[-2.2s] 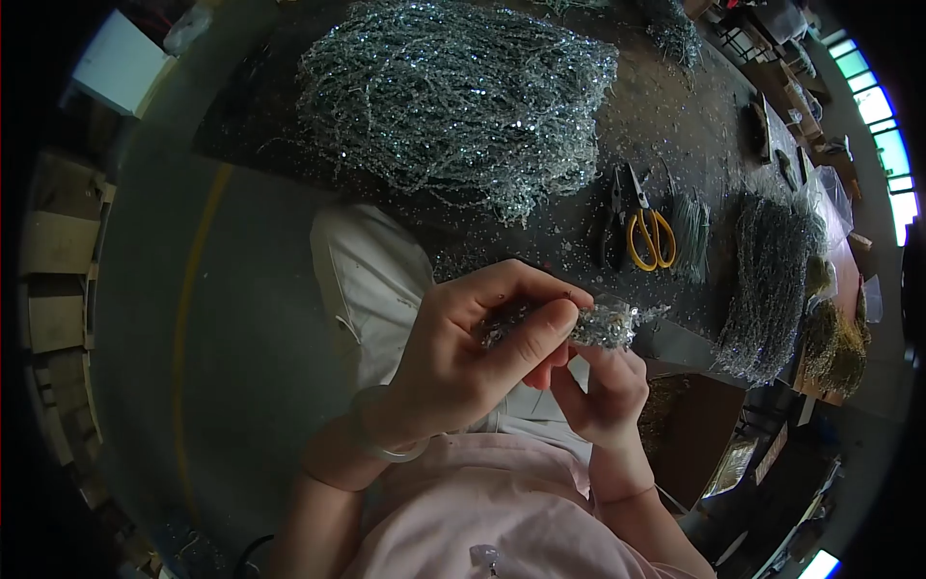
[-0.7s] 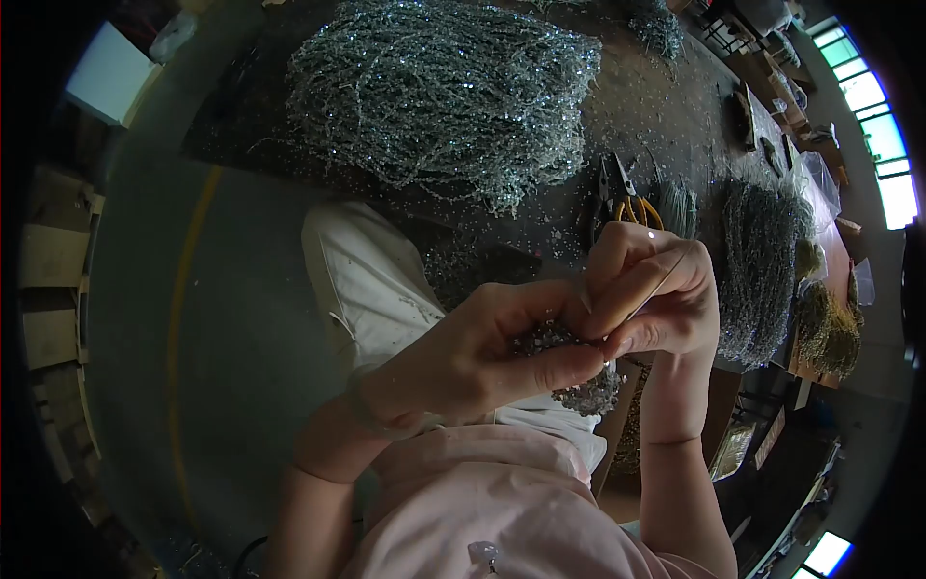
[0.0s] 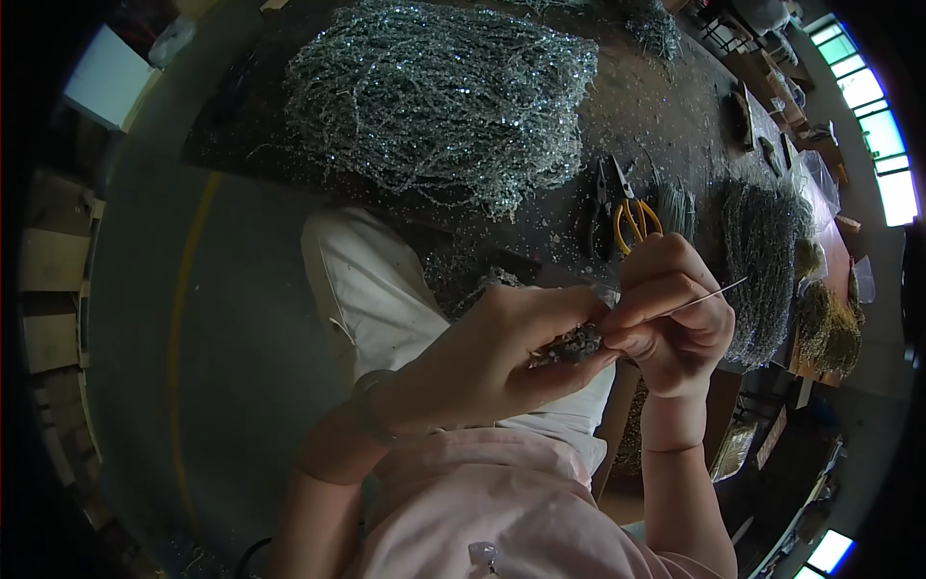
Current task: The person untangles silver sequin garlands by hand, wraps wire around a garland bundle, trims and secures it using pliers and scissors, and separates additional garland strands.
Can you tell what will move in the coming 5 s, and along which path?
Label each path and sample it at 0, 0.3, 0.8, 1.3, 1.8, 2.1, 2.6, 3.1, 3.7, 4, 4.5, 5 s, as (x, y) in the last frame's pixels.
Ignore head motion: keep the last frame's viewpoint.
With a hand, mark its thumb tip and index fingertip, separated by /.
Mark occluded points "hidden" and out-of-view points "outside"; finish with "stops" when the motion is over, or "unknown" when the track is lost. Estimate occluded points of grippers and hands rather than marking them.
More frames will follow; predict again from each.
silver sequin garland bundle: (564, 342) (566, 324) (564, 333) (555, 338) (566, 340) (542, 327) (528, 329) (549, 323) (550, 328) (552, 327) (556, 334) (553, 321)
thin metal wire: (676, 308) (665, 279) (641, 285) (630, 285) (622, 297) (602, 264) (587, 269) (605, 276) (603, 282) (605, 279) (673, 280) (678, 256)
black pliers: (600, 211) (600, 211) (600, 211) (600, 211) (600, 211) (600, 211) (597, 202) (645, 268) (586, 312) (587, 319) (608, 328) (598, 322)
left hand: (604, 379)/(598, 335) (608, 353)/(606, 321) (571, 340)/(587, 338) (587, 354)/(577, 329) (577, 355)/(580, 343) (558, 342)/(554, 329) (549, 348)/(542, 311) (572, 349)/(558, 300) (573, 361)/(558, 296) (573, 359)/(555, 299) (578, 363)/(557, 305) (571, 342)/(549, 292)
right hand: (598, 333)/(612, 317) (607, 312)/(614, 300) (604, 319)/(600, 305) (593, 318)/(592, 309) (604, 324)/(596, 314) (608, 205)/(621, 206) (602, 221)/(609, 221) (624, 344)/(616, 338) (596, 356)/(616, 311) (592, 366)/(605, 326) (607, 356)/(621, 336) (603, 350)/(619, 334)

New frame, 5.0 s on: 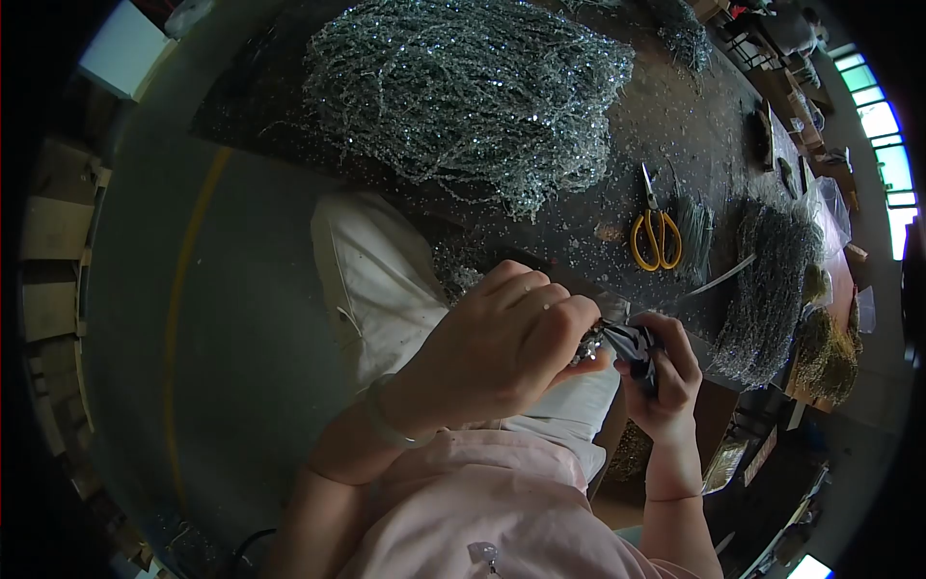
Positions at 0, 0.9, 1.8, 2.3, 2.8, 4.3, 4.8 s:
silver sequin garland bundle: (586, 343) (588, 334) (569, 314) (579, 355) (582, 330) (593, 371) (576, 342)
thin metal wire: (709, 285) (686, 330) (655, 315) (664, 347) (652, 300) (688, 333) (662, 302)
black pliers: (634, 350) (635, 347) (632, 329) (633, 340) (628, 355) (639, 355) (634, 360)
left hand: (600, 365)/(586, 314) (598, 353)/(584, 303) (609, 345)/(587, 275) (600, 305)/(593, 352) (606, 345)/(592, 303) (602, 321)/(613, 373) (612, 368)/(595, 315)
right hand: (620, 367)/(638, 353) (613, 361)/(639, 353) (621, 348)/(628, 336) (615, 346)/(627, 334) (593, 388)/(613, 376) (626, 358)/(634, 342) (605, 384)/(628, 372)

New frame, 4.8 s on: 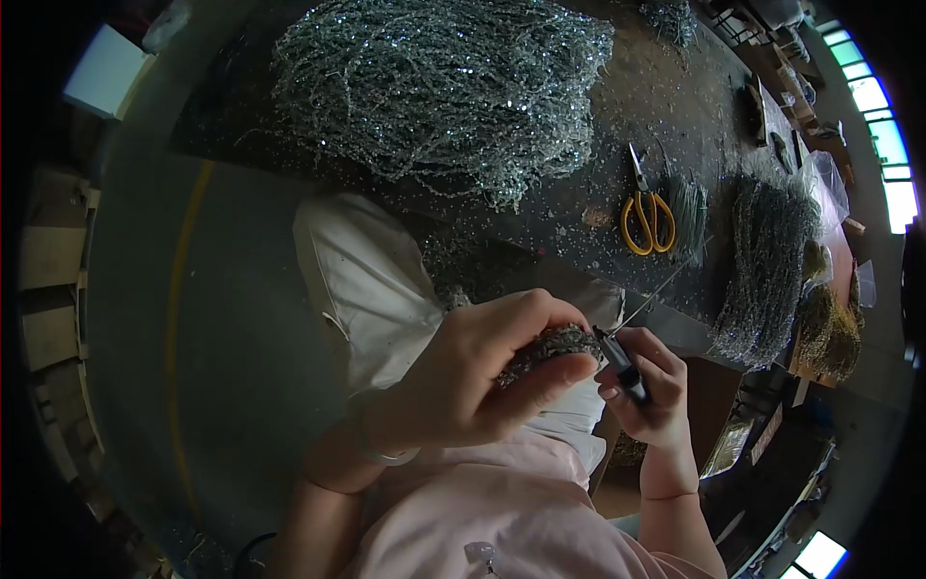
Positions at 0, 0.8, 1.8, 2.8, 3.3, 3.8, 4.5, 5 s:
silver sequin garland bundle: (553, 349) (580, 356) (559, 302) (564, 308) (567, 322) (577, 331) (601, 340) (585, 345)
thin metal wire: (651, 297) (689, 303) (648, 224) (659, 218) (659, 233) (670, 233) (589, 235) (544, 254)
black pliers: (621, 363) (632, 364) (613, 212) stops
left hand: (593, 378)/(574, 318) (599, 382)/(588, 324) (552, 309)/(579, 281) (593, 335)/(576, 280) (583, 354)/(574, 295) (587, 369)/(580, 304) (570, 356)/(577, 306) (556, 358)/(582, 312)
right hand: (594, 384)/(619, 370) (608, 365)/(630, 364) (604, 235)/(611, 234) (592, 324)/(608, 287) (596, 346)/(609, 301) (607, 358)/(626, 308) (621, 349)/(618, 290) (603, 336)/(603, 249)

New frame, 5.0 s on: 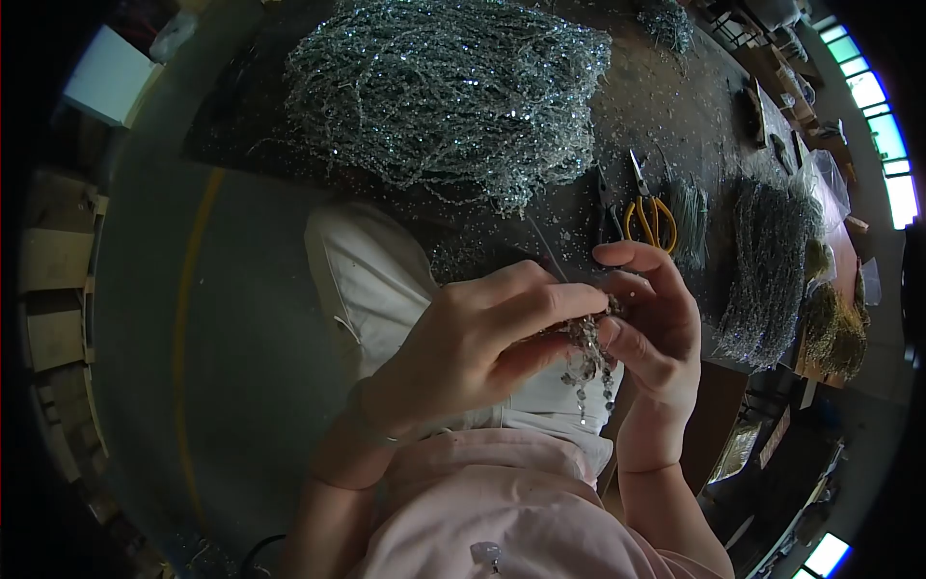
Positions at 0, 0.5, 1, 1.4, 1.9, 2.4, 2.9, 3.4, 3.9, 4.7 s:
silver sequin garland bundle: (587, 333) (574, 302) (571, 290) (570, 299) (563, 321) (563, 328) (565, 332) (538, 284) (541, 304) (596, 341)
thin metal wire: (547, 249) hidden hidden hidden hidden hidden hidden (585, 342) (579, 344) (606, 430)
yellow-handled scissors: (647, 208) (647, 208) (647, 208) (647, 208) (647, 208) (647, 208) (647, 208) (646, 203) (647, 202) (613, 348)
left hand: (561, 348)/(583, 301) (544, 301)/(535, 288) (551, 292)/(553, 286) (585, 337)/(558, 298) (581, 346)/(570, 303) (591, 347)/(577, 303) (579, 362)/(575, 333) (552, 319)/(545, 330) (546, 337)/(547, 333) (581, 378)/(588, 366)
right hand: (603, 323)/(601, 244) (656, 292)/(640, 271) (615, 289)/(638, 237) (607, 324)/(620, 302) (599, 342)/(610, 317) (621, 335)/(627, 316) (628, 325)/(630, 304) (638, 236)/(643, 229) (652, 236)/(665, 222) (565, 415)/(602, 294)

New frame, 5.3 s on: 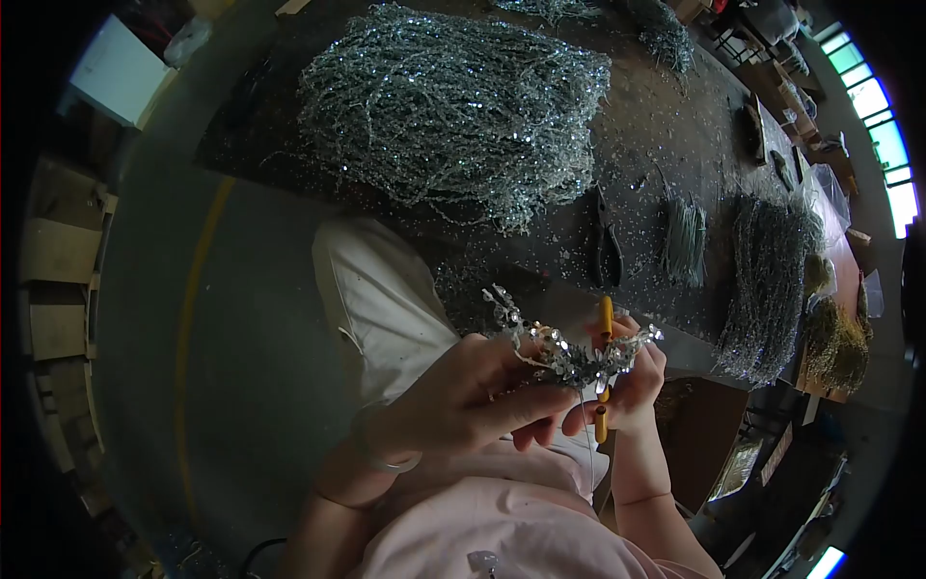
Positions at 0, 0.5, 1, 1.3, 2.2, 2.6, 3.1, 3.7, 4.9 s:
silver sequin garland bundle: (574, 360) (567, 363) (563, 358) (555, 352) (566, 354) (546, 354) (551, 363) (560, 363) (575, 339)
thin metal wire: (589, 441) (582, 448) (575, 450) (571, 440) (575, 435) (579, 433) (564, 471) (579, 463) (540, 313)
yellow-handled scissors: (605, 376) (596, 384) (588, 380) (584, 383) (587, 383) (591, 382) (604, 377) (584, 389) (688, 340)
left hand: (563, 399)/(571, 382) (557, 399)/(554, 397) (550, 394)/(555, 381) (542, 386)/(546, 378) (553, 387)/(550, 381) (554, 385)/(553, 391) (549, 406)/(556, 407) (557, 396)/(567, 407) (552, 365)/(528, 255)
right hand: (557, 433)/(612, 321) (546, 431)/(617, 332) (538, 431)/(584, 340) (533, 432)/(584, 353) (536, 432)/(587, 342) (534, 419)/(594, 348) (548, 429)/(592, 337) (529, 428)/(590, 361) (610, 341)/(653, 316)

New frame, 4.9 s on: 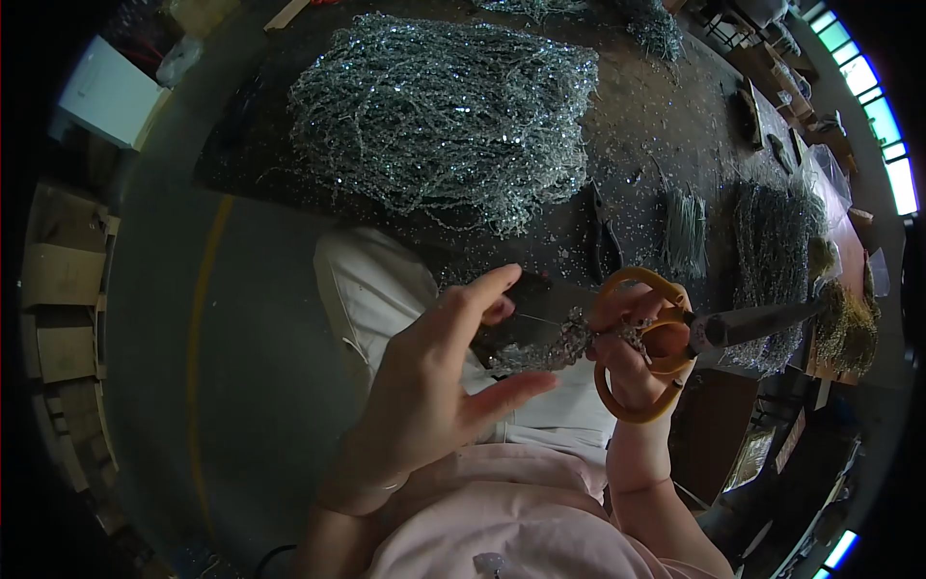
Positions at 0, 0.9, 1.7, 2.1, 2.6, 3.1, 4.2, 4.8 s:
silver sequin garland bundle: (569, 342) (579, 351) (571, 346) (546, 321) (557, 321) (542, 331) (535, 327) (548, 338)
yellow-handled scissors: (684, 337) (701, 319) (697, 313) (669, 309) (586, 338) (588, 347) (586, 344) (580, 361)
left hand: (546, 369)/(514, 261) (566, 388)/(566, 334) (563, 373)/(556, 310) (529, 347)/(520, 294) (541, 346)/(540, 301) (535, 350)/(516, 307) (541, 346)/(519, 307) (561, 356)/(530, 317)
right hand: (604, 342)/(648, 314) (629, 344)/(656, 299) (613, 335)/(656, 299) (629, 353)/(648, 279) (531, 378)/(593, 294) (534, 385)/(598, 299) (533, 384)/(594, 316) (525, 391)/(579, 337)

